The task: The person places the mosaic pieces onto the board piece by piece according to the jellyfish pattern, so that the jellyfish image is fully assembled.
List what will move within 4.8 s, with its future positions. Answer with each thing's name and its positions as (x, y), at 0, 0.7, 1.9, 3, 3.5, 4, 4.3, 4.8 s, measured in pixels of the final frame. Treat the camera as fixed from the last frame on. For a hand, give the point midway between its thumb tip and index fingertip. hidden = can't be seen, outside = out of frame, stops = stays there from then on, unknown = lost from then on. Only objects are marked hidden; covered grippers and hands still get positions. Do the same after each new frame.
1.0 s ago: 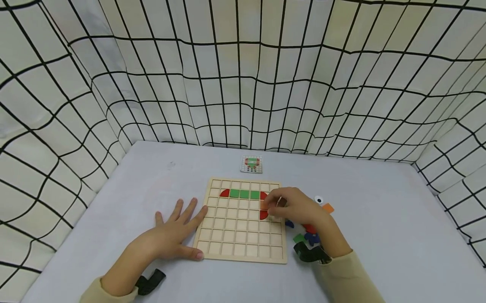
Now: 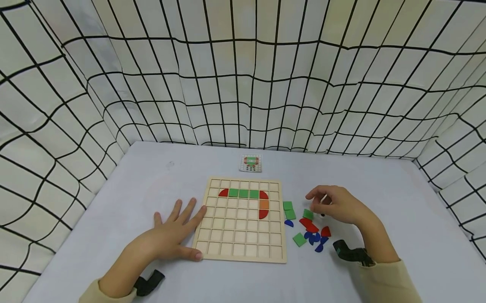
green square tile: (308, 215) (308, 215) (307, 214) (303, 208) (291, 182) (282, 183) (274, 187) (266, 191)
right hand: (299, 204) (298, 212) (295, 214) (293, 206) (283, 181) (274, 180) (265, 185) (257, 189)

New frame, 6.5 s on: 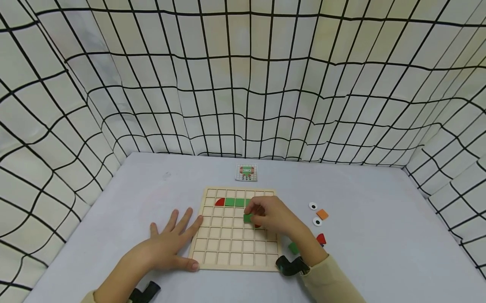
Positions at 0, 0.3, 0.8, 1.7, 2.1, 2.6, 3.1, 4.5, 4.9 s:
right hand: (240, 216) (239, 217) (239, 218) (253, 204) (265, 196) (274, 193) (277, 197) (277, 214) (277, 212)

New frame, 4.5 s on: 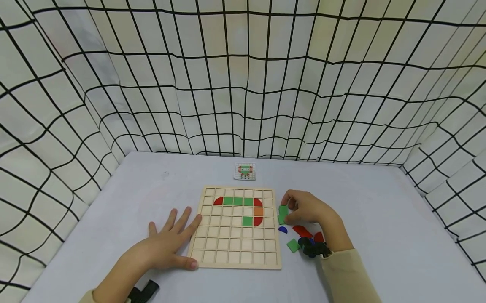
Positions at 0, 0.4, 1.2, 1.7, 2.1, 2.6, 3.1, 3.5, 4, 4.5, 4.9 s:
green square tile: (283, 210) (285, 210) (278, 200) (266, 201) (255, 206) (242, 218) (238, 221) stops
right hand: (275, 213) (275, 211) (269, 199) (257, 199) (247, 203) (234, 216) (231, 219) (231, 220) (233, 218) (247, 205) (255, 200)

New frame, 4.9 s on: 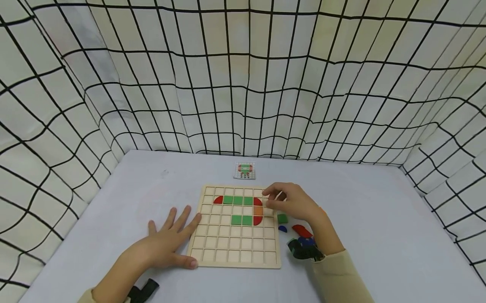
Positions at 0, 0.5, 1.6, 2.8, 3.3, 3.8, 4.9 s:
green square tile: (283, 219) (283, 219) (282, 219) (282, 215) (274, 208) (263, 206) (238, 211)
right hand: (255, 199) (264, 200) (272, 215) (273, 216) (265, 206) (255, 205) (230, 209)

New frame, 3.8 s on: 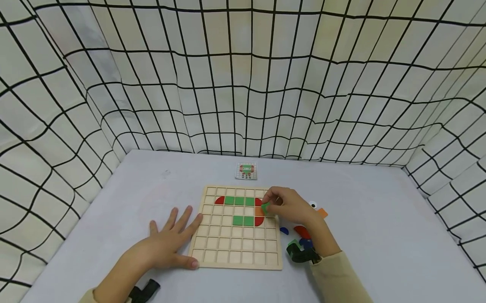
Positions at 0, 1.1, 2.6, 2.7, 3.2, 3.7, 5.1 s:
green square tile: (265, 207) (240, 211) (226, 220) stops
right hand: (256, 206) (232, 210) (217, 218) (217, 216) (240, 201) (277, 202) (311, 219)

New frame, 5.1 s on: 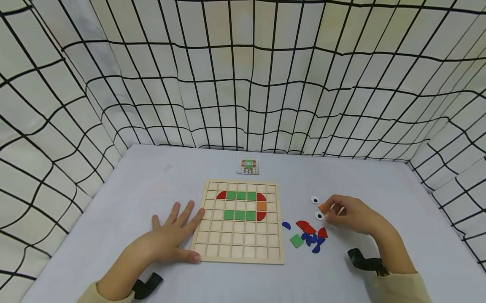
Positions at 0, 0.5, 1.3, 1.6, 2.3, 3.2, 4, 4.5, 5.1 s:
red quarter-circle tile: (323, 232) (323, 232) (323, 232) (322, 229) (324, 223) (294, 201) (225, 210) (218, 216) (221, 218)
right hand: (314, 214) (310, 234) (310, 234) (310, 232) (309, 224) (283, 200) (215, 212) (209, 218) (209, 226)

